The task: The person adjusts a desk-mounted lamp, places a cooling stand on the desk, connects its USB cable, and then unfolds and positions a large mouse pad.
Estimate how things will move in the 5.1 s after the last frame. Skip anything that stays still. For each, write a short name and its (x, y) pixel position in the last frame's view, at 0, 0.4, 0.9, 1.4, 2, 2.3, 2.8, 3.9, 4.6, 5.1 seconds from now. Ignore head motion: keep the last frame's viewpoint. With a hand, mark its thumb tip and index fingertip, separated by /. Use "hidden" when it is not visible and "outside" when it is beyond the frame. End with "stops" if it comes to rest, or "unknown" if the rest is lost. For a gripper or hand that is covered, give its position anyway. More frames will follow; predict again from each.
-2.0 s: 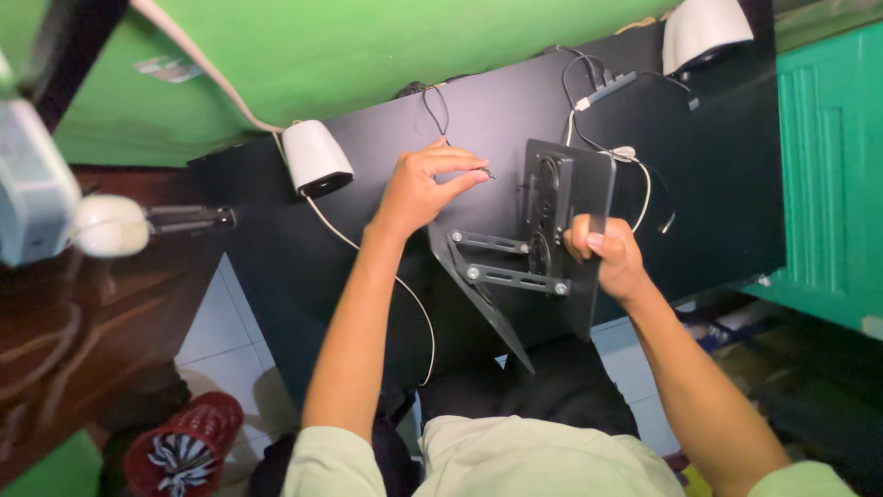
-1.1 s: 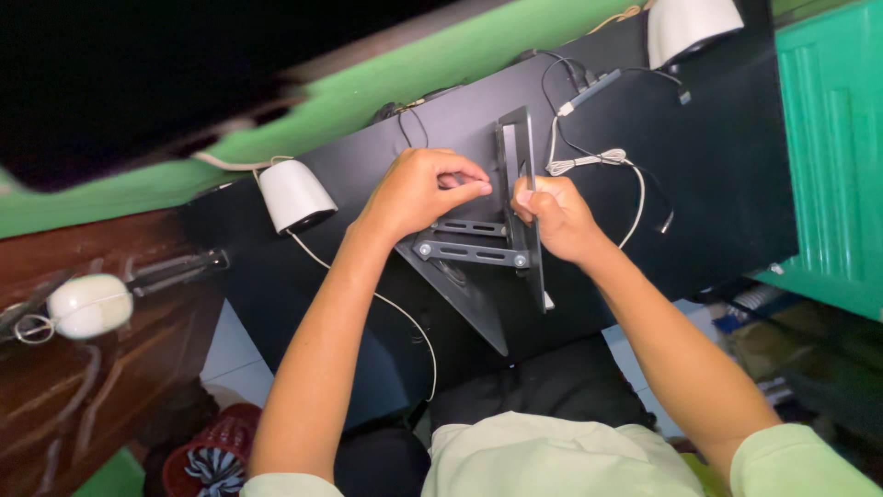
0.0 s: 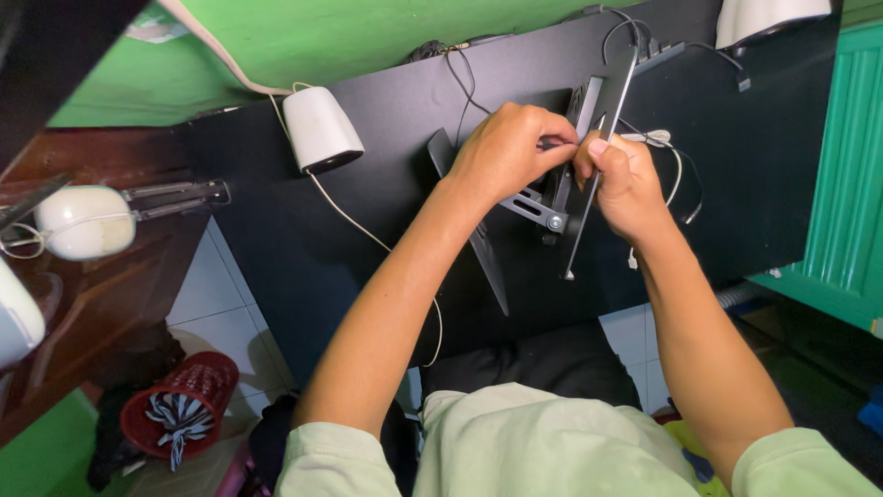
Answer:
black laptop cooling stand: (556, 196) (556, 196) (560, 201) (566, 199) (581, 200) (583, 200) (577, 197) stops
black cable with angled plug: (469, 97) (473, 95) (485, 94) (503, 96) (522, 104) (523, 101) (516, 98) (587, 160) (587, 163) (590, 156)
left hand: (571, 149)/(570, 140) (574, 158)/(571, 151) (574, 174)/(577, 161) (581, 171)/(582, 156) (583, 171)/(597, 162) (586, 162)/(591, 153) (586, 165)/(596, 157) (583, 164)/(592, 152) (586, 165)/(592, 153) (586, 156)/(588, 145)
right hand: (597, 141)/(586, 174) (646, 127)/(578, 160) (641, 224)/(587, 225) (615, 250)/(580, 233) (585, 258)/(596, 220) (590, 260)/(601, 216) (576, 259)/(601, 207) stops

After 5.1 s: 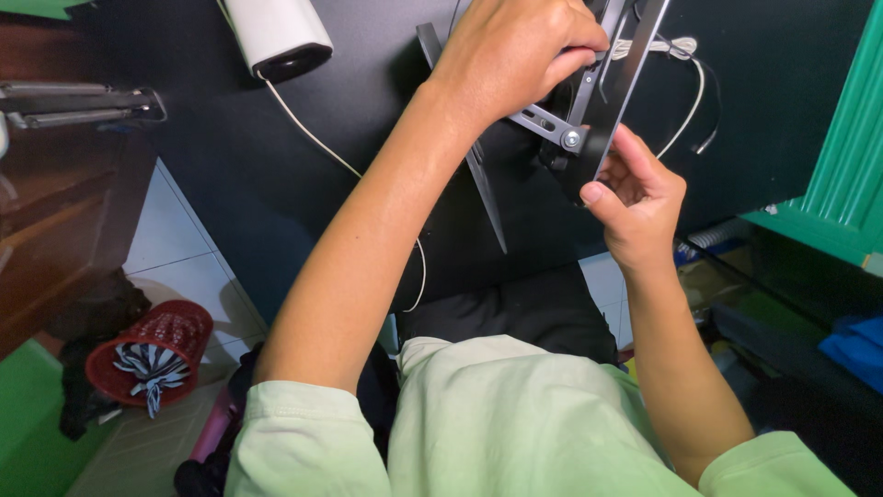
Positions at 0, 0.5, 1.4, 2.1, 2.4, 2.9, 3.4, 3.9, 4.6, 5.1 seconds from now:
black cable with angled plug: (599, 57) (599, 65) (600, 68) (596, 73) (600, 59) (605, 65) (603, 73) (604, 74) (596, 71) (595, 71)
left hand: (593, 58)/(596, 43) (594, 68)/(596, 53) (596, 65)/(596, 55) (586, 75)/(593, 62) (587, 59)/(593, 44) (597, 65)/(597, 53) (598, 72)/(594, 60) (599, 72)/(593, 62) (582, 65)/(580, 53) (577, 69)/(581, 52)

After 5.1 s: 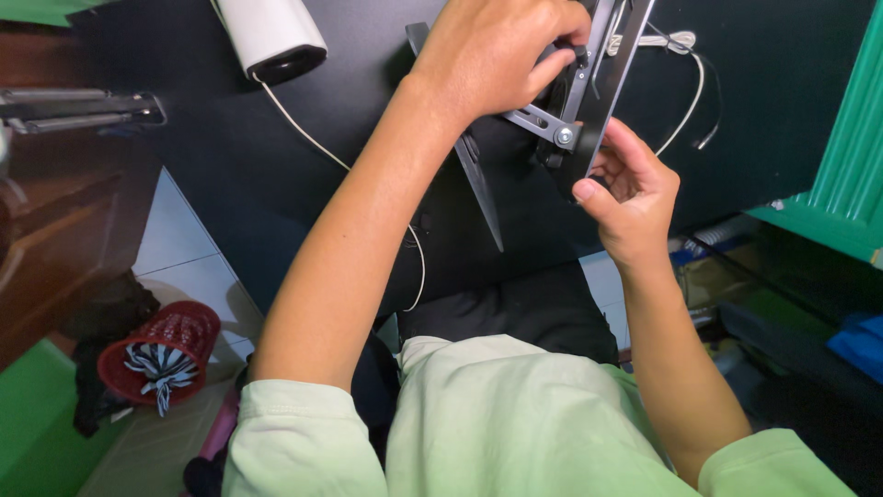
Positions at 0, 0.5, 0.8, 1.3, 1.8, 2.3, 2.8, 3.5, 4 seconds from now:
black laptop cooling stand: (573, 110) (571, 105) (571, 104) (573, 103) (560, 101) (533, 96) (529, 84) (521, 77) (503, 92)
black cable with angled plug: (578, 54) (590, 42) (592, 41) (590, 38) outside (265, 44) (327, 94) (298, 152) (298, 152)
left hand: (564, 53)/(567, 35) (584, 47)/(578, 34) (588, 44)/(582, 33) (581, 44)/(577, 30) outside (271, 106)/(255, 94) (322, 160)/(320, 172) (358, 219)/(351, 211) (524, 296)/(511, 287)
right hand: (577, 182)/(600, 115) (577, 180)/(601, 112) (577, 179)/(601, 109) (579, 176)/(604, 108) (572, 182)/(594, 112) (552, 195)/(565, 121) (546, 197)/(557, 123) (542, 202)/(558, 127) (698, 164)/(695, 125)

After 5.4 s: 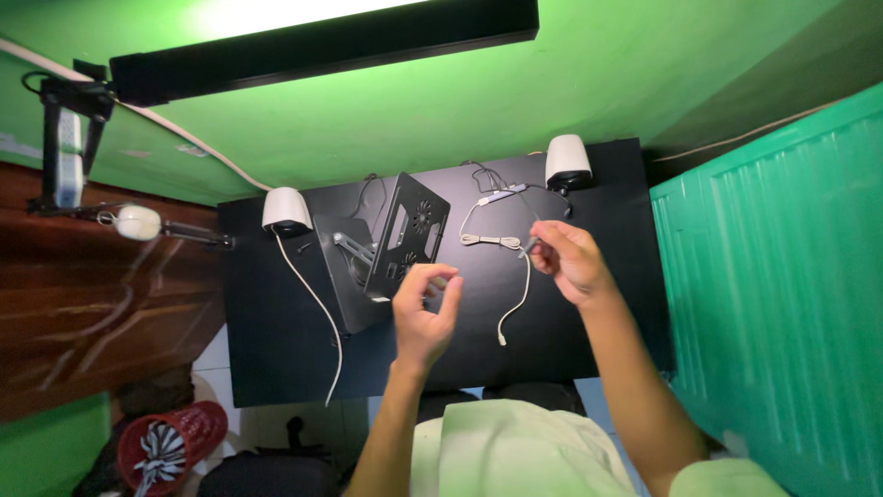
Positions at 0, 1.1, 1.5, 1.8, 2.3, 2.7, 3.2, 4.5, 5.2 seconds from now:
black laptop cooling stand: (400, 242) (400, 242) (400, 242) (400, 242) (380, 229) (339, 223) (339, 223) (345, 242) (359, 228)
thin black USB cable: (521, 202) (394, 152) (367, 161) (359, 167) (374, 171) (378, 164) (380, 167) (374, 205) (387, 209)
left hand: (456, 277)/(450, 271) (355, 179)/(357, 175) (336, 191)/(338, 183) (335, 196)/(334, 191) (343, 214)/(344, 208) (345, 217)/(345, 208) (351, 224)/(350, 216) (349, 220)/(357, 217) (360, 231)/(357, 234)
right hand: (540, 225)/(534, 234) (373, 161)/(374, 174) (373, 228)/(376, 231) (360, 228)/(371, 220) (351, 241)/(364, 227) (367, 246)/(374, 237) (357, 239)/(361, 230) (353, 214)/(364, 210) (383, 210)/(391, 204)

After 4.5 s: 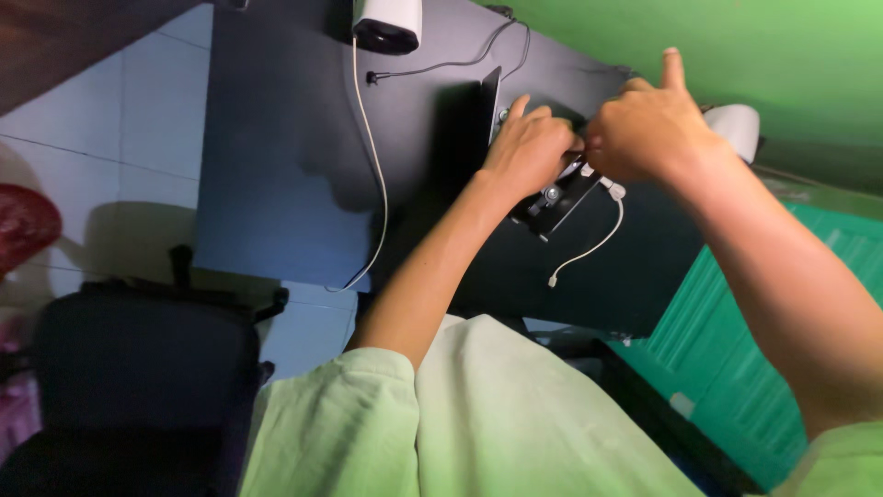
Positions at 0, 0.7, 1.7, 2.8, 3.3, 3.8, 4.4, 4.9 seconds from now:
black laptop cooling stand: (563, 186) (577, 168) (580, 169) (588, 166) (589, 167) (579, 141) (581, 165) (596, 203)
thin black USB cable: (579, 131) (588, 139) (597, 143) (598, 141) (595, 138) (581, 41) stops
left hand: (563, 150)/(576, 151) (566, 168)/(543, 165) (558, 163)/(544, 168) (562, 153)/(544, 165) (577, 166)/(547, 162) (575, 135)/(553, 137) (595, 165)/(577, 131) (577, 181)/(569, 160)
right hand: (594, 152)/(603, 148) (607, 148)/(618, 142) (599, 156)/(625, 139) (608, 145)/(622, 143) (608, 141)/(622, 137) (713, 66)/(709, 51) (582, 179)/(575, 169) (575, 194)/(563, 179)

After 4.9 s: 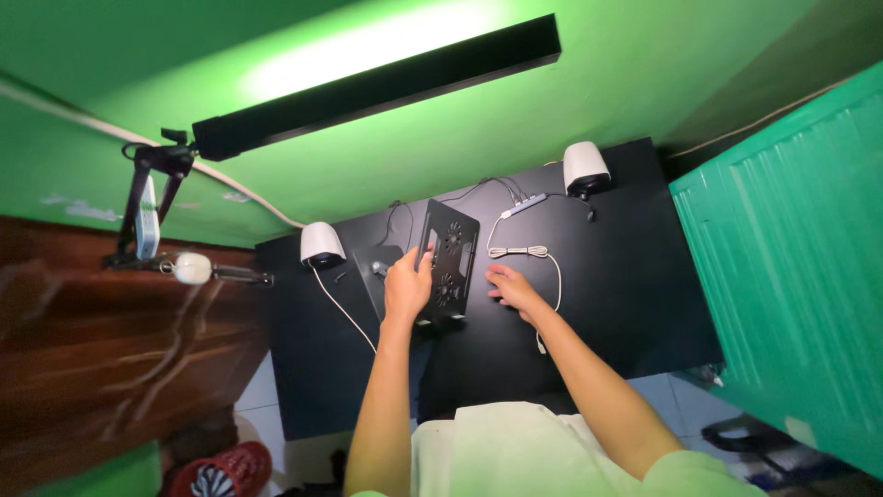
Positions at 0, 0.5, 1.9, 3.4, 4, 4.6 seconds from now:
black laptop cooling stand: (441, 262) (440, 258) (450, 213) stops
left hand: (428, 253)/(427, 244) (411, 249)/(413, 239) (404, 209)/(412, 206) (447, 282)/(420, 262) (451, 289)/(425, 263) (456, 295)/(433, 267)
right hand: (485, 272)/(485, 267) (471, 257)/(470, 258) (499, 209)/(507, 206) (486, 246)/(505, 226) (480, 237)/(496, 232) (481, 229)/(493, 230)

